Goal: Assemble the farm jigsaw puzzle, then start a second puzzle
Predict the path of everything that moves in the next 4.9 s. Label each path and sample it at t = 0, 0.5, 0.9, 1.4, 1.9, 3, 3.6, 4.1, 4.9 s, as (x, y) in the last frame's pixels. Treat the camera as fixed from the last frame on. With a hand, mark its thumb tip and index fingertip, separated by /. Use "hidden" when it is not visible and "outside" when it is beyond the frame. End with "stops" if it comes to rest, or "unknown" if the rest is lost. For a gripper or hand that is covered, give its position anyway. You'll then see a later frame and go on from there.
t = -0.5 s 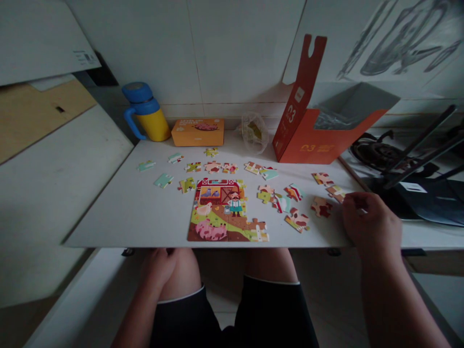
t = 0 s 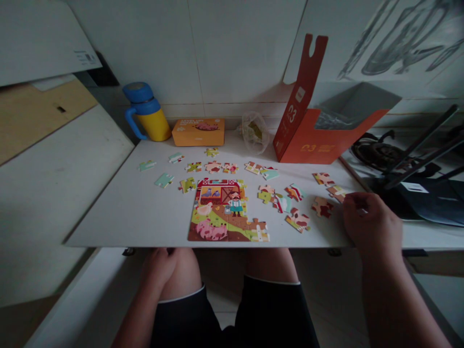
green puzzle piece with pink patch: (265, 194) (265, 194) (265, 194) (265, 194) (265, 194) (265, 194) (265, 191) (260, 202) (253, 209)
right hand: (346, 202)/(349, 202) (347, 201)/(348, 201) (347, 199)/(348, 201) (348, 198)/(347, 200) (348, 198)/(348, 200) (267, 198)/(266, 186) (268, 202)/(260, 180) (263, 198)/(259, 201) (259, 210)/(255, 209)

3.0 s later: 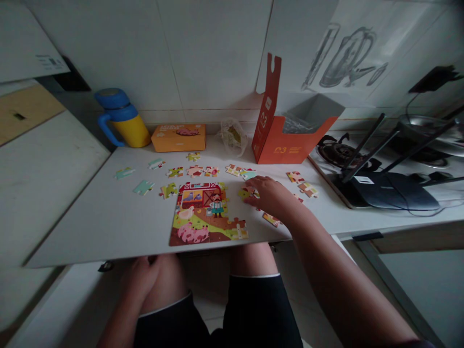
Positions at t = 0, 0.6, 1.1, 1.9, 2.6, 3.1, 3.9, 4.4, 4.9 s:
green puzzle piece with pink patch: (245, 193) (245, 192) (238, 203) (233, 210) stops
right hand: (246, 199)/(245, 188) (247, 202)/(240, 182) (240, 199)/(237, 201) (238, 210)/(234, 209) (239, 214)/(236, 211) (261, 246)/(259, 246) (281, 227)/(274, 217) (267, 234)/(272, 223) (268, 226)/(260, 215)

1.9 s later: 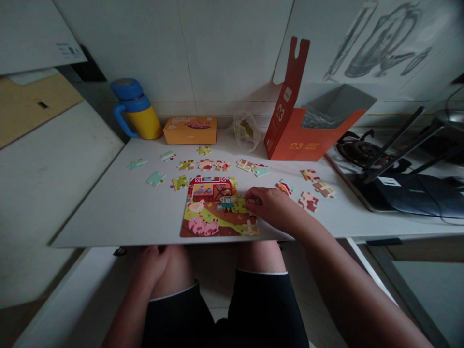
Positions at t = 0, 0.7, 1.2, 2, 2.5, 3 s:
cow-spotted puzzle piece with yellow edge: (286, 214) (286, 214) (286, 214) (281, 219) (279, 221) (276, 217)
right hand: (249, 205)/(245, 205) (250, 210)/(247, 206) (273, 243)/(271, 243) (294, 225)/(286, 215) (279, 231)/(284, 221) (280, 224)/(271, 211)

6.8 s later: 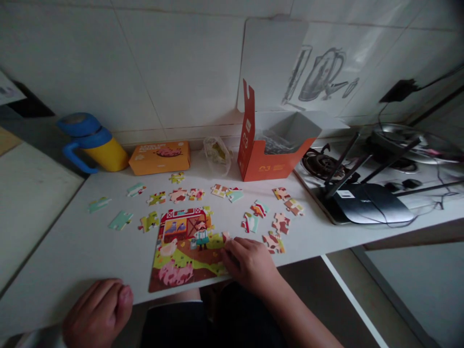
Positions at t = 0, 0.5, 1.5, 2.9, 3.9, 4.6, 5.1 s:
brown and pink puzzle piece: (281, 193) (280, 193) (242, 248) (234, 239) (241, 237) stops
left hand: (127, 285)/(126, 294) (129, 285)/(124, 300) (152, 277)/(150, 289) (170, 275)/(175, 273) (169, 273)/(174, 272) (169, 273)/(172, 273) (241, 281)/(237, 244)
right hand: (225, 254)/(225, 256) (278, 193)/(294, 194) (246, 246)/(249, 235) (241, 242)/(241, 240) (258, 231)/(247, 222) (240, 248)/(244, 232) (240, 247)/(243, 233)

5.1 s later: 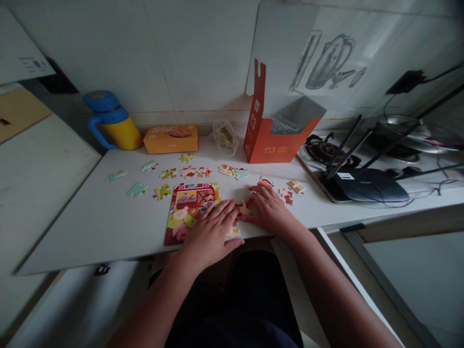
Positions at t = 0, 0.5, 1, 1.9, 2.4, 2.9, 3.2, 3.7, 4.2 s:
cow-spotted puzzle piece with yellow edge: hidden hidden hidden (278, 208) (273, 211) (230, 212) (228, 211) (229, 212) (233, 211)
brown and pink puzzle piece: (244, 208) (244, 208) (252, 200) (250, 207) stops
left hand: (244, 240)/(240, 211) (243, 240)/(239, 210) (242, 239)/(240, 212) (228, 236)/(229, 214) (225, 233)/(226, 216) (224, 232)/(222, 224) (224, 234)/(222, 223) (225, 233)/(223, 223) (226, 233)/(226, 217)
right hand: (243, 216)/(246, 204) (241, 217)/(248, 205) (252, 196)/(253, 197) (278, 214)/(282, 206) (269, 214)/(278, 203) (237, 206)/(237, 209) (236, 204)/(237, 206) (241, 203)/(241, 207) (236, 217)/(238, 206)

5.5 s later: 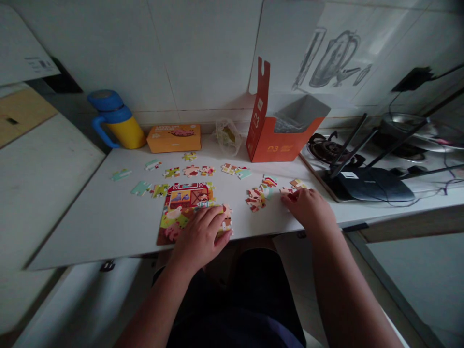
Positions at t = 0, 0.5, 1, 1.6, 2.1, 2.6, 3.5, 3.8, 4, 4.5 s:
cream puzzle piece with brown spots: (287, 193) (285, 191) (231, 197) (233, 198) (231, 198) (238, 192) (238, 193) (241, 190) (243, 188) (242, 201)
pink and cream puzzle piece with red patch: (191, 171) (191, 171) (191, 171) (191, 171) (191, 171) (191, 171) (188, 170) (185, 164) (194, 168) (237, 189)
left hand: (229, 230)/(229, 217) (229, 231)/(228, 218) (229, 231)/(225, 220) (229, 231)/(228, 217) (230, 232)/(227, 219) (230, 233)/(228, 218) (188, 179)/(191, 167) (193, 166)/(185, 169) (201, 171)/(193, 168) (241, 195)/(238, 200)
right hand: (285, 197)/(295, 199) (284, 197)/(290, 189) (236, 195)/(235, 189) (241, 196)/(238, 191) (239, 197)/(237, 193) (246, 191)/(244, 189) (246, 191)/(242, 190) (250, 189)/(247, 187) (253, 187)/(251, 183) (242, 198)/(240, 193)

